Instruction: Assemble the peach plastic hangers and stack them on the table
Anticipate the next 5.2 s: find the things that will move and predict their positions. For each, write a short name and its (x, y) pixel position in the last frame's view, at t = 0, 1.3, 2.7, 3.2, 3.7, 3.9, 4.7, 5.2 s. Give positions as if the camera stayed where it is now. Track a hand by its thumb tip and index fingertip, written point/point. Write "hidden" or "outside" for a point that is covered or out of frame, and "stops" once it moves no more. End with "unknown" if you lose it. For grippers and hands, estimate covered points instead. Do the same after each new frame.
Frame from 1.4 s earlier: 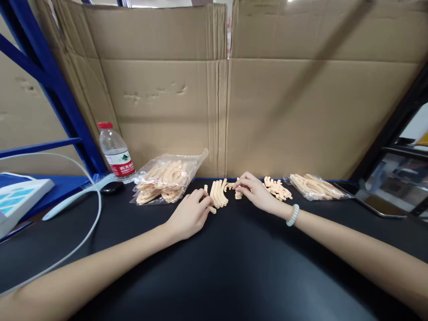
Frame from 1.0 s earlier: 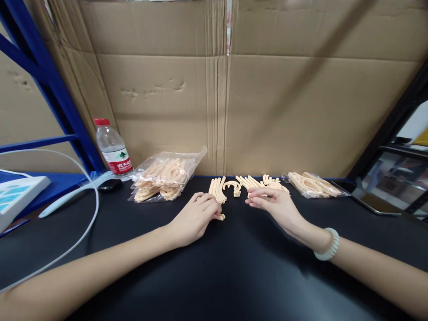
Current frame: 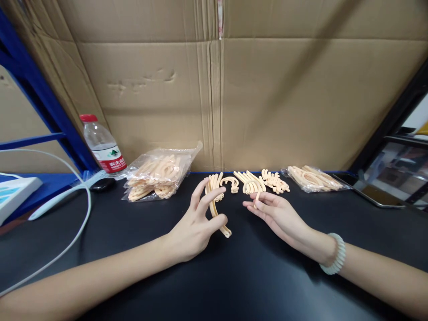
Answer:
peach hanger arm: (214, 212) (216, 244) (218, 216) (220, 218) (214, 207) (213, 207) (211, 204) (212, 201)
peach hanger hook: (257, 198) (258, 195) (253, 204) (252, 206) (254, 207) (251, 200) (228, 201) (231, 197)
left hand: (207, 218)/(223, 225) (218, 223)/(244, 210) (227, 216)/(224, 214) (230, 219)/(229, 219) (228, 209)/(217, 207) (227, 208)/(215, 205) (238, 219)/(234, 219) (237, 217)/(234, 216)
right hand: (253, 200)/(252, 198) (252, 201)/(253, 203) (248, 213)/(249, 215) (244, 213)/(246, 218) (242, 215)/(244, 217) (239, 218)/(240, 219) (249, 197)/(243, 194) (251, 193)/(246, 199)

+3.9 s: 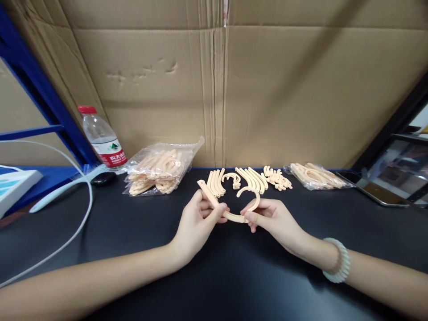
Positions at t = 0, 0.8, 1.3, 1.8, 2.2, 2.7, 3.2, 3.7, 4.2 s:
peach hanger arm: (215, 202) (213, 199) (214, 197) (212, 196) (209, 199) (210, 203) (209, 206) (206, 204) (206, 198)
peach hanger hook: (254, 196) (230, 197) (233, 193) (236, 192) (236, 193) (235, 199) (232, 207) (232, 200) (234, 189)
peach hanger arm: (245, 177) (245, 177) (246, 178) (251, 175) (254, 175) (257, 194) (255, 201) (255, 198) (252, 194)
left hand: (230, 204)/(217, 201) (240, 215)/(237, 215) (240, 213)/(236, 212) (238, 213)/(237, 212) (237, 214)/(234, 212) (240, 219)/(233, 218) (240, 224)/(235, 222) (237, 216)/(231, 216) (235, 210)/(228, 211)
right hand: (242, 214)/(242, 215) (251, 194)/(245, 190) (253, 190)/(248, 196) (259, 186)/(253, 187) (255, 194)/(256, 177) (243, 216)/(243, 206) (240, 222)/(240, 215) (236, 219)/(237, 215) (236, 217)/(238, 211)

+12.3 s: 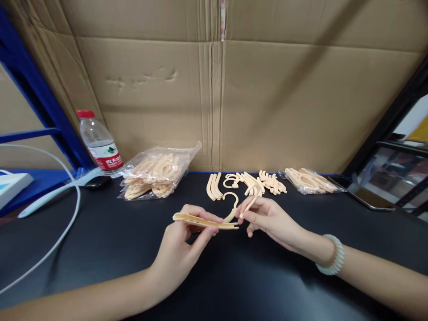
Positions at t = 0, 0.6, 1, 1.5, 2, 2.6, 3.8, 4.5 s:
peach hanger arm: (205, 222) (208, 235) (209, 235) (208, 222) (205, 220) (201, 233) (200, 228) (199, 229)
peach hanger hook: (255, 195) (247, 203) (251, 204) (254, 204) (249, 197) (249, 208) (258, 215) (258, 215)
left hand: (213, 224)/(209, 223) (217, 236)/(218, 232) (217, 236)/(218, 233) (219, 223)/(208, 222) (220, 219)/(207, 216) (231, 234)/(229, 229) stops
right hand: (242, 216)/(243, 215) (240, 230)/(237, 227) (237, 230)/(241, 229) (241, 227)/(241, 228) (251, 201)/(251, 207) (255, 188)/(253, 190) (254, 192)/(246, 195) (256, 192)/(250, 195)

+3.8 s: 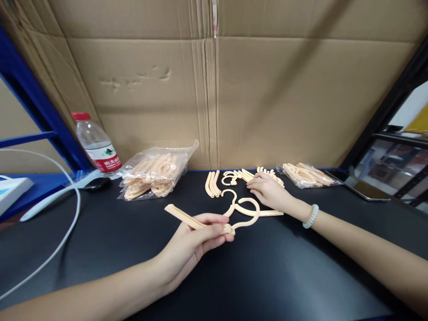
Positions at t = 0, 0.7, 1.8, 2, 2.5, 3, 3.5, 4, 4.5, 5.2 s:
peach hanger hook: (255, 210) (255, 209) (255, 209) (255, 209) (254, 208) (245, 199) (244, 220) (222, 199) (220, 209) (221, 213)
peach hanger arm: (245, 177) (247, 177) (246, 176) (246, 176) (251, 170) (235, 186) (230, 177) (244, 181) (240, 202) (235, 213)
left hand: (227, 224)/(230, 220) (225, 227)/(228, 222) (226, 226)/(228, 222) (226, 226)/(228, 222) (225, 226)/(227, 222) (220, 218)/(218, 213) (239, 248)/(235, 248) (229, 224)/(225, 224) (232, 233)/(225, 232) (230, 239)/(224, 235)
right hand: (252, 188)/(244, 192) (254, 188)/(247, 191) (255, 188)/(245, 190) (254, 189)/(247, 193) (263, 166)/(258, 164) (242, 204)/(239, 186) (252, 190)/(241, 193) (244, 198)/(241, 196) (232, 226)/(227, 220) (229, 242)/(229, 235)

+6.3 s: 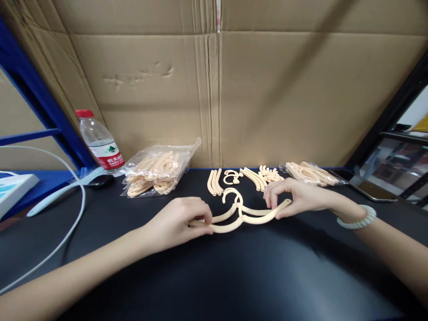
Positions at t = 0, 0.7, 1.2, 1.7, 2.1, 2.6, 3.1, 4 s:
peach hanger arm: (258, 212) (258, 212) (258, 212) (267, 221) (262, 209) stops
peach hanger arm: (218, 228) (220, 215) (220, 205) stops
peach hanger hook: (236, 193) (244, 192) (244, 189) (244, 189) (241, 187) stops
peach hanger arm: (266, 218) (265, 210) (262, 205) (264, 206) (262, 204) stops
left hand: (213, 228)/(209, 229) (211, 216)/(215, 220) (207, 211)/(215, 212) (207, 210)/(213, 212) (206, 209)/(212, 211) (206, 209)/(212, 211) (202, 199)/(208, 197) (210, 176)/(208, 171)
right hand: (274, 219)/(277, 213) (274, 214)/(274, 213) (267, 207)/(270, 205) (272, 227)/(262, 207) (270, 208)/(267, 206) (271, 203)/(268, 203) (267, 189)/(263, 189) (241, 164)/(238, 167)

